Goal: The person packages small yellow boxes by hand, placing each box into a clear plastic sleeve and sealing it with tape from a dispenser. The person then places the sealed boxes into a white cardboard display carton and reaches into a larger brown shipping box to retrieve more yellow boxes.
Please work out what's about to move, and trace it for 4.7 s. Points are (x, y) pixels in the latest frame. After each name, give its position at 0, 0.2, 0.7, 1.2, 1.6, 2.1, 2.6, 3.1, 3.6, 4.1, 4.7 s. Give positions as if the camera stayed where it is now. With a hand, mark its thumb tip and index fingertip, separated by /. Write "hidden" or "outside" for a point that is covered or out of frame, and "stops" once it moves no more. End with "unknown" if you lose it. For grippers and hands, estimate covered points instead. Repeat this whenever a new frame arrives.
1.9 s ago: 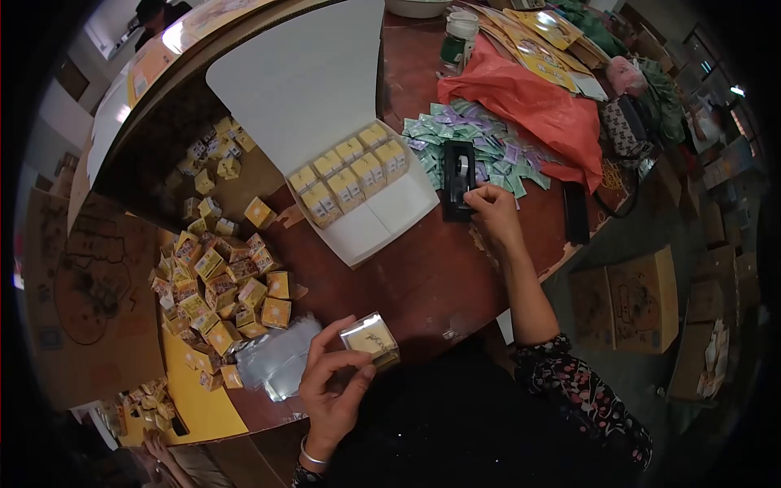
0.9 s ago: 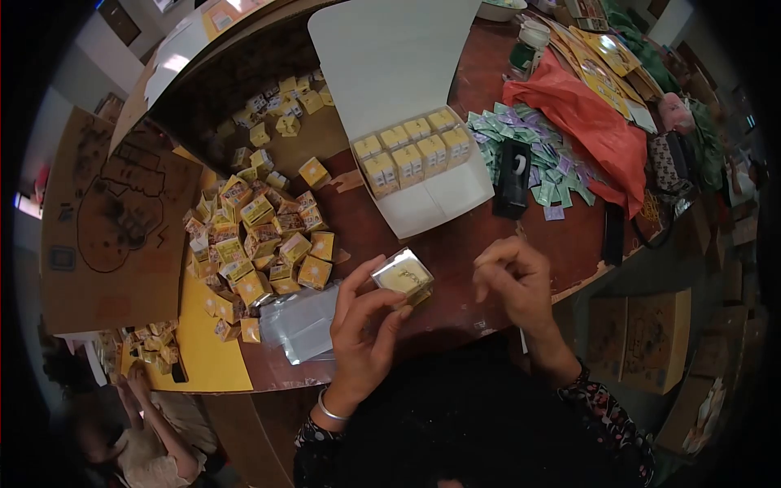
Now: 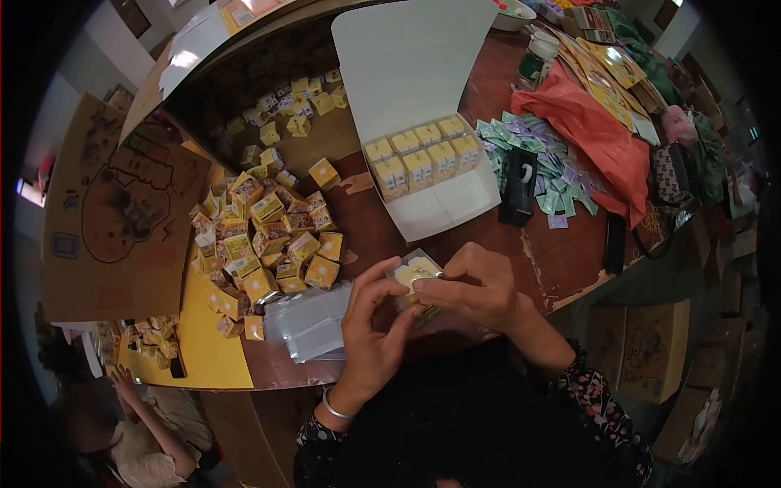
clear plastic pack with yellow boxes inside: (419, 281) (419, 279) (422, 242) (402, 197) stops
clear plastic sleeve: (310, 322) (310, 322) (310, 322) (310, 322) (312, 318) (329, 332) (357, 326) (375, 302) (357, 320) (309, 337) (298, 325)
left hand: (423, 308)/(405, 287) (421, 306)/(404, 283) (428, 301)/(437, 281) (331, 322)/(315, 300) (318, 327)/(303, 301) (327, 336)/(314, 318) (350, 327)/(334, 293) (353, 329)/(354, 299) (325, 336)/(353, 305) (312, 366)/(298, 313) (299, 351)/(277, 310)
right hand: (428, 298)/(421, 283) (434, 294)/(415, 244) (450, 260)/(451, 212) (414, 207)/(396, 191) (395, 241)/(386, 228) (349, 336)/(331, 318) (377, 331)/(355, 299) (399, 268)/(388, 252) (357, 277)/(354, 273) (309, 136)/(311, 131) (321, 179)/(319, 155)

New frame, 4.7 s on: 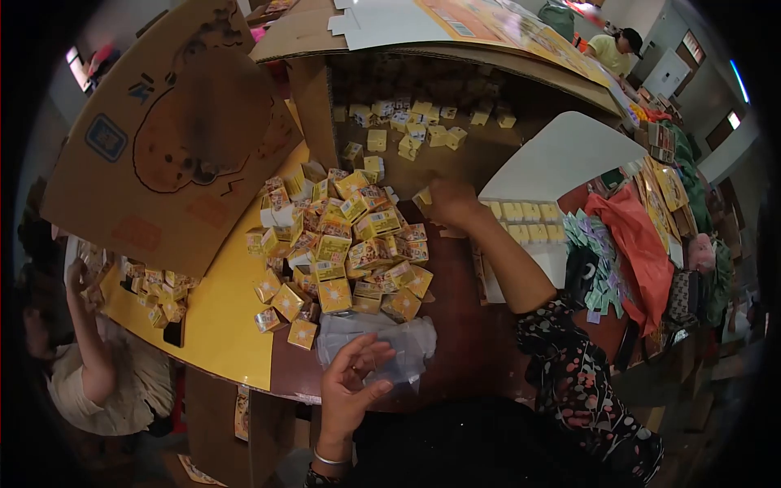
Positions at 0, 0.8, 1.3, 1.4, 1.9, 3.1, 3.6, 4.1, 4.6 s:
clear plastic sleeve: (397, 356) (458, 351) (465, 342) (464, 342) (484, 347) (497, 362) (498, 361) (493, 363) (481, 375)
small yellow printed box: (426, 199) (514, 329) (512, 330) (509, 330) (521, 344) (528, 342) (515, 344) (507, 347) (501, 359)
left hand: (394, 383)/(370, 333) (458, 387)/(436, 340) (464, 375)/(447, 335) (463, 376)/(445, 336) (477, 380)/(466, 338) (485, 389)/(482, 344) (481, 375)/(490, 337) (483, 381)/(474, 339) (489, 392)/(474, 350)
right hand: (426, 212)/(429, 187) (529, 324)/(511, 299) (525, 334)/(529, 324) (518, 338)/(528, 330) (521, 360)/(527, 341) (535, 359)/(538, 337) (526, 352)/(522, 327) (515, 354)/(508, 333) (512, 366)/(507, 344)

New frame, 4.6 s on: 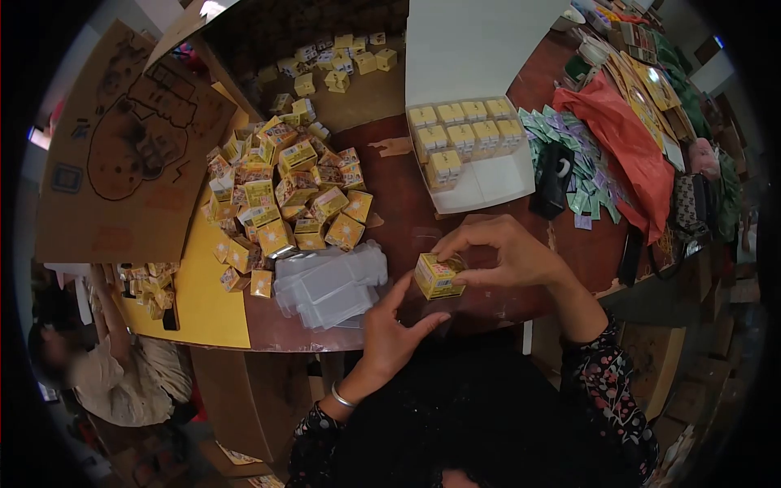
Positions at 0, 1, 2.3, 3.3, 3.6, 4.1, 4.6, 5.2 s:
clear plastic sleeve: (430, 296) (433, 297) (439, 311) (446, 320) (443, 319) (443, 322) (437, 292) (434, 294)
small yellow printed box: (439, 274) (448, 293) (456, 311) (465, 320) (460, 315) (466, 308) (448, 263) (450, 264)
left hand: (444, 317)/(420, 269) (442, 316)/(418, 270) (430, 332)/(428, 264) (446, 364)/(442, 294) (449, 353)/(443, 286) (453, 339)/(449, 280) (461, 331)/(416, 249) (446, 312)/(412, 247)
right hand: (457, 282)/(445, 255) (465, 300)/(443, 268) (481, 318)/(463, 307) (491, 320)/(465, 308) (484, 312)/(456, 288) (493, 305)/(458, 277) (455, 263)/(439, 235) (456, 266)/(450, 247)

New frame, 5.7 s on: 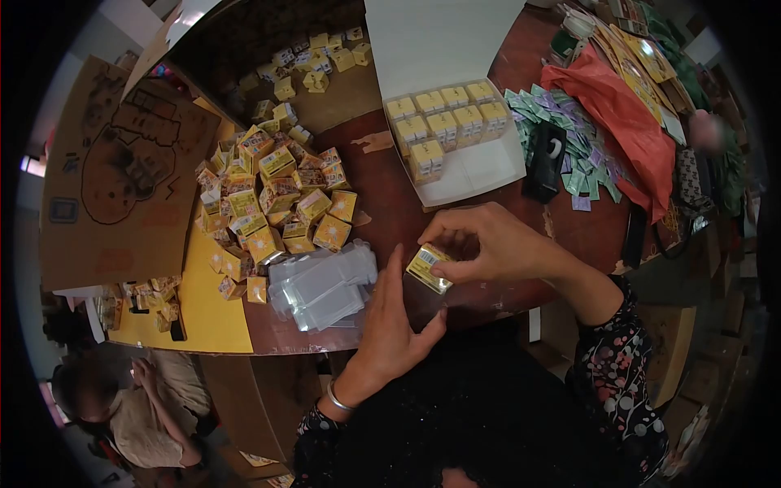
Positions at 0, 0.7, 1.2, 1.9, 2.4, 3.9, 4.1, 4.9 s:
clear plastic sleeve: (422, 290) (422, 295) (421, 309) (429, 314) (434, 316) (421, 284) (413, 272) (411, 288)
small yellow printed box: (431, 267) (430, 274) (437, 304) (442, 313) (445, 312) (423, 285) (415, 278) (411, 290)
left hand: (440, 311)/(398, 244) (434, 313)/(393, 248) (436, 338)/(424, 276) (432, 340)/(422, 282) (429, 346)/(423, 283) (436, 320)/(410, 261) (430, 301)/(390, 241) (394, 289)/(389, 270)
right hand: (435, 271)/(431, 248) (446, 289)/(420, 256) (465, 308)/(432, 281) (465, 311)/(439, 303) (471, 312)/(442, 293) (434, 290)/(416, 263) (445, 273)/(428, 216) (430, 278)/(434, 266)

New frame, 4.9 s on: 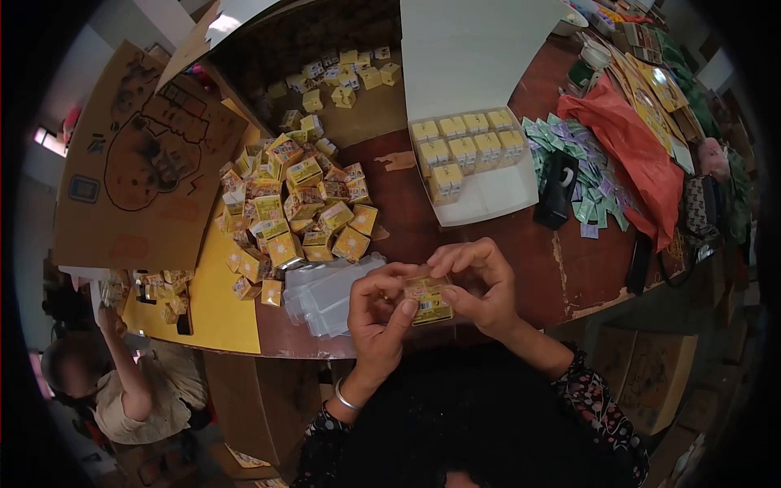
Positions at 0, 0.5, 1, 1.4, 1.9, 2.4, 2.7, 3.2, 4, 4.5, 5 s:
clear plastic sleeve: (428, 299) (429, 304) (431, 305) (436, 304) (448, 287) (448, 289) (448, 290) (439, 271) (442, 273) (448, 283) (363, 289)
small yellow printed box: (428, 301) (431, 309) (432, 310) (436, 308) (448, 290) (449, 291) (449, 293) (439, 271) (441, 271) (448, 283) (365, 294)
left hand: (413, 299)/(409, 281) (420, 309)/(419, 283) (419, 309)/(416, 276) (418, 303)/(419, 286) (433, 293)/(431, 284) (433, 294)/(432, 283) (432, 293)/(430, 284) (440, 293)/(444, 284) (446, 292)/(449, 284) (458, 311)/(473, 293) (363, 316)/(326, 268)
right hand: (446, 291)/(451, 281) (434, 297)/(438, 281) (436, 291)/(446, 285) (446, 304)/(444, 293) (566, 206)/(564, 213) (566, 210)/(563, 213) (552, 219)/(551, 223) (506, 279)/(504, 277) (454, 288)/(454, 273) (463, 301)/(454, 259) (389, 325)/(382, 281)

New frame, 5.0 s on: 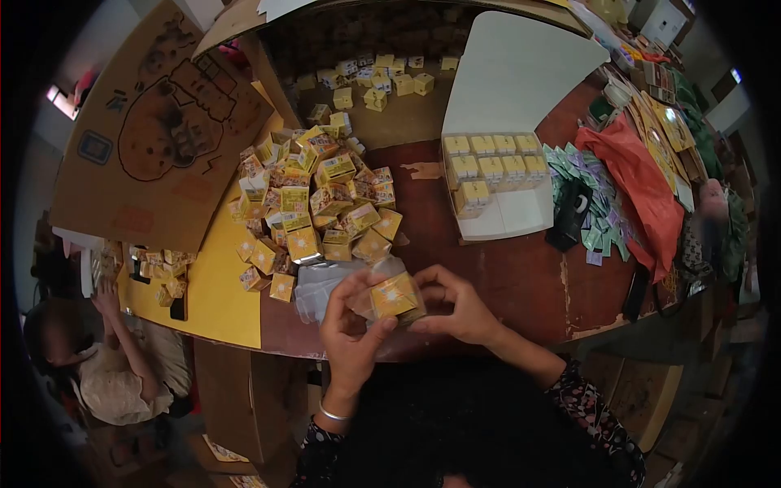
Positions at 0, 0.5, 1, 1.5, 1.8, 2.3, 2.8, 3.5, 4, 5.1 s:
clear plastic sleeve: (393, 293) (371, 306) (358, 296) (406, 316) (433, 318) (472, 292) (481, 284) (491, 305) stops
small yellow printed box: (395, 298) (373, 307) (360, 298) (406, 319) (433, 322) (475, 304) (480, 297) (494, 329) stops
pale yellow carton-shaped keychain toy: (376, 100) (375, 99) (377, 109) (419, 246) (448, 255) (502, 225) (493, 253) (477, 291) stops
left hand: (396, 320)/(359, 268) (377, 323)/(349, 277) (363, 314)/(338, 271) (372, 343)/(384, 263) (388, 344)/(408, 266) (457, 326)/(455, 251) (480, 316)/(457, 253) (487, 322)/(481, 272) (487, 318)/(473, 272) (489, 321)/(480, 261)
right hand: (413, 330)/(409, 287) (384, 113)/(382, 101) (371, 110)/(376, 93) (431, 280)/(411, 217) (472, 310)/(451, 231) (515, 247)/(520, 200) (489, 291)/(518, 230) (506, 305)/(500, 267) (507, 298)/(508, 280) (498, 276)/(501, 274)

